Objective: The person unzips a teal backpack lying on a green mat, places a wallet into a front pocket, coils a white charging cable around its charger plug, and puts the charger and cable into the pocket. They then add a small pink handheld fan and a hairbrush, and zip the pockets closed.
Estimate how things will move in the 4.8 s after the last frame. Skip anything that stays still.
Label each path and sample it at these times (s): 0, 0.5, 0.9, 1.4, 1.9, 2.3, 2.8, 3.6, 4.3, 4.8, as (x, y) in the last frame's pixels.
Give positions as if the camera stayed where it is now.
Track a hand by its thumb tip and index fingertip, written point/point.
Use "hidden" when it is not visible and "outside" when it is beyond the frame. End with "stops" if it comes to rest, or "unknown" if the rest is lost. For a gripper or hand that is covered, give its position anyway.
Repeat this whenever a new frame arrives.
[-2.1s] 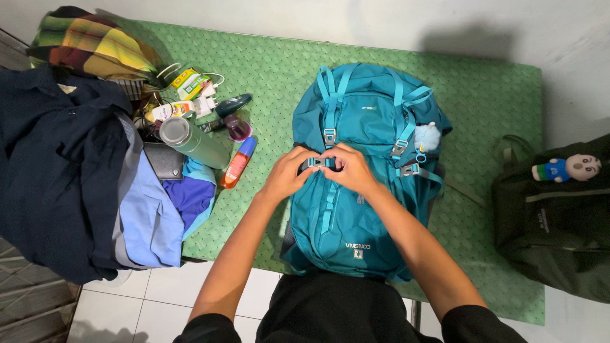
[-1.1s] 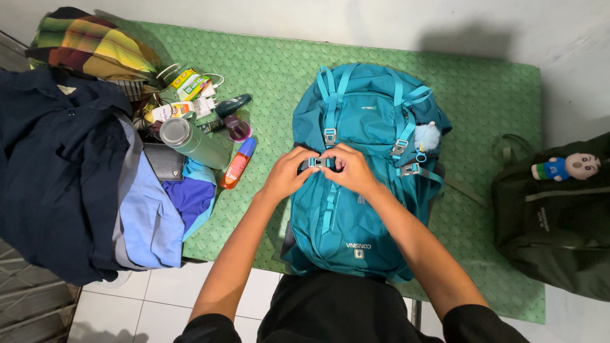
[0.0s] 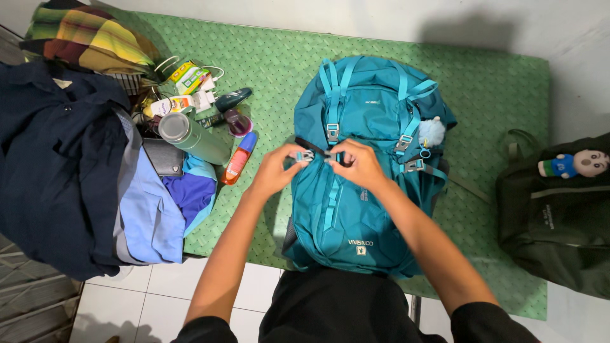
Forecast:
teal backpack: (368, 167) (370, 163) (372, 164) (350, 164) (350, 165) (351, 161) (350, 163) (351, 163) (349, 163) (344, 164)
left hand: (305, 166)/(302, 152) (368, 173)/(370, 160) (394, 172)/(395, 158) (374, 169)/(375, 156) (376, 173)/(374, 158) (371, 171)/(369, 160) (369, 172)/(365, 160) (370, 170)/(369, 154) (368, 180)/(376, 167) (375, 139)/(365, 137)
right hand: (331, 164)/(331, 152) (398, 161)/(399, 150) (400, 170)/(403, 155) (385, 167)/(385, 153) (383, 169)/(383, 157) (383, 170)/(381, 154) (384, 168)/(381, 155) (376, 169)/(377, 156) (400, 152)/(404, 153) (369, 148)/(379, 144)

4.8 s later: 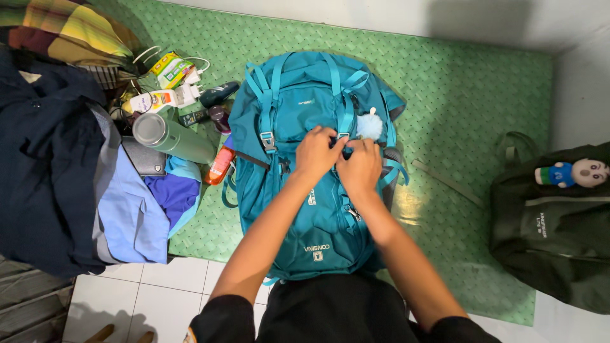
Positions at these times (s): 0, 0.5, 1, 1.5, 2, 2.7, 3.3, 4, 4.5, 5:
teal backpack: (313, 166) (314, 162) (317, 159) (314, 158) (314, 163) (318, 160) (315, 162) (318, 169) (348, 177) (359, 181)
left hand: (344, 141)/(335, 138) (344, 126)/(338, 137) (339, 119)/(335, 131) (310, 145)/(311, 137) (271, 142)/(265, 131) (276, 136)/(277, 135) (268, 160)/(245, 143) (263, 165)/(258, 160) (333, 216)/(324, 211) (312, 149)/(309, 130)
right hand: (339, 150)/(348, 146) (335, 140)/(348, 138) (339, 142)/(349, 141) (341, 149)/(353, 136) (269, 156)/(279, 149) (275, 149)/(283, 147) (315, 167)/(328, 158) (368, 167)/(370, 162) (375, 146)/(374, 140) (344, 195)/(354, 182)

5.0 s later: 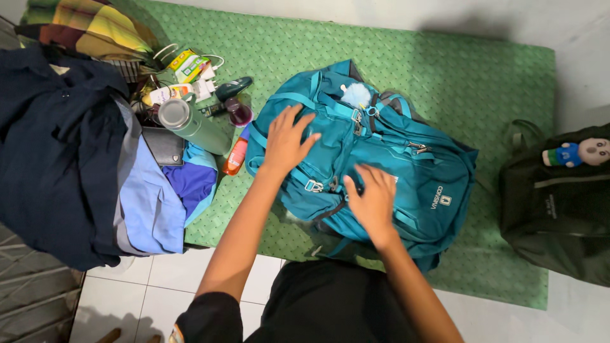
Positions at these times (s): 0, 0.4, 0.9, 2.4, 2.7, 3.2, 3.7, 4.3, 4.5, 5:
teal backpack: (362, 166) (362, 168) (361, 167) (354, 159) (345, 143) (352, 156) (351, 151) stops
dark olive backpack with doll keychain: (560, 205) (560, 205) (560, 205) (560, 205) (560, 205) (560, 205) (586, 221) outside outside outside
left hand: (316, 135)/(312, 115) (297, 116)/(286, 111) (288, 127)/(280, 123) (294, 150)/(288, 144) (286, 168)/(278, 163) (298, 172)/(284, 162) (479, 214)/(474, 183) (466, 221)/(476, 185) (478, 225)/(486, 189) (523, 248)/(532, 220)
right hand: (347, 180)/(357, 166) (338, 163)/(348, 166) (343, 136)/(346, 136) (394, 166)/(397, 152) (403, 143)/(402, 126) (430, 170)/(434, 164) (516, 239)/(532, 242) (565, 258)/outside (597, 262)/outside outside

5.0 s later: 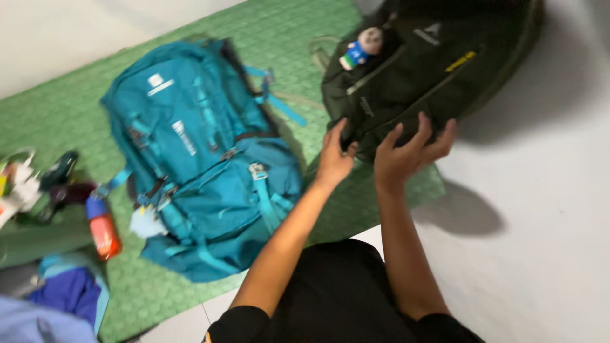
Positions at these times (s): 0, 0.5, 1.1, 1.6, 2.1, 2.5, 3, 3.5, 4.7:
dark olive backpack with doll keychain: (429, 67) (315, 103) (340, 87) (372, 87) (377, 124) (365, 133) (343, 135) stops
left hand: (354, 143)/(343, 118) (210, 206)/(209, 197) (300, 166)/(277, 155) (316, 160)/(297, 149) (309, 108)/(292, 84) (300, 153)/(302, 138) (260, 203)/(260, 191) (152, 254)/(124, 249) (157, 275)/(154, 278)
right hand: (405, 126)/(426, 115) (228, 178)/(217, 176) (342, 133)/(367, 129) (374, 124)/(386, 117) (341, 147)/(326, 147) (323, 143)/(309, 154) (270, 171)/(277, 160) (150, 238)/(144, 228) (168, 265)/(163, 262)

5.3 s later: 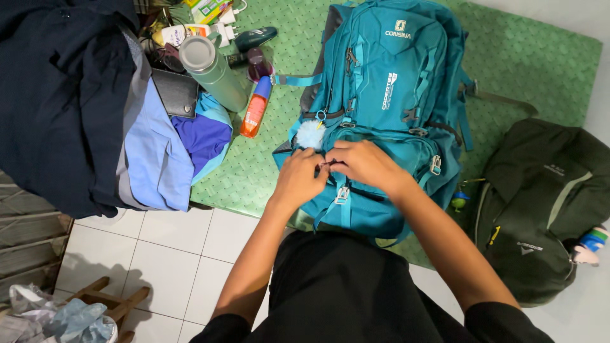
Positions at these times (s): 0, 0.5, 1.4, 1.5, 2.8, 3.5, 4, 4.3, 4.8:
left hand: (327, 170)/(323, 166) (334, 170)/(326, 165) (348, 148)/(339, 146) (349, 149)/(338, 153) (393, 138)/(385, 135) (440, 147)/(431, 137) (437, 156)/(426, 149) (403, 207)/(409, 183) (374, 214)/(364, 210)
right hand: (330, 171)/(328, 163) (335, 159)/(337, 154) (345, 129)/(347, 128) (355, 125)/(355, 123) (414, 140)/(418, 138) (448, 152)/(440, 159) (426, 194)/(421, 200) (428, 191)/(420, 165) (388, 202)/(393, 202)

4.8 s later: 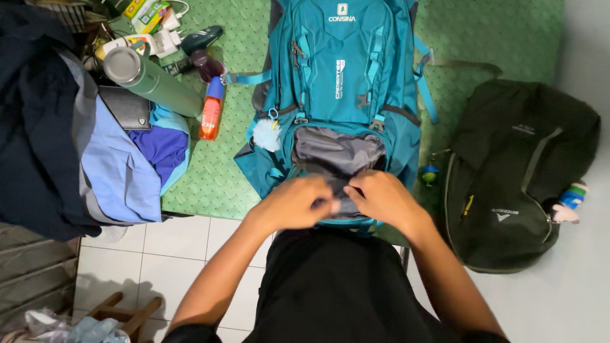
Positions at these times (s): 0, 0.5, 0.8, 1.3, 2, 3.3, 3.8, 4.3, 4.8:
teal backpack: (339, 107) (337, 107) (337, 105) (342, 110) (340, 109) (326, 107) stops
black wallet: (126, 109) (126, 109) (126, 109) (126, 109) (126, 109) (126, 109) (129, 149) (118, 150) (203, 150)
left hand: (332, 206)/(323, 203) (324, 202)/(322, 192) (328, 200)/(328, 170) (339, 181)/(320, 156) (343, 182)/(324, 141) (108, 182)/(109, 174) (111, 175)/(88, 169) (101, 173)/(90, 162) (160, 151)/(154, 134)
right hand: (347, 191)/(354, 190) (342, 182)/(338, 136) (336, 173)/(338, 133) (340, 159)/(359, 125) (343, 171)/(351, 131) (139, 178)/(137, 159) (140, 165)/(156, 131) (110, 161)/(122, 152) (202, 155)/(210, 126)

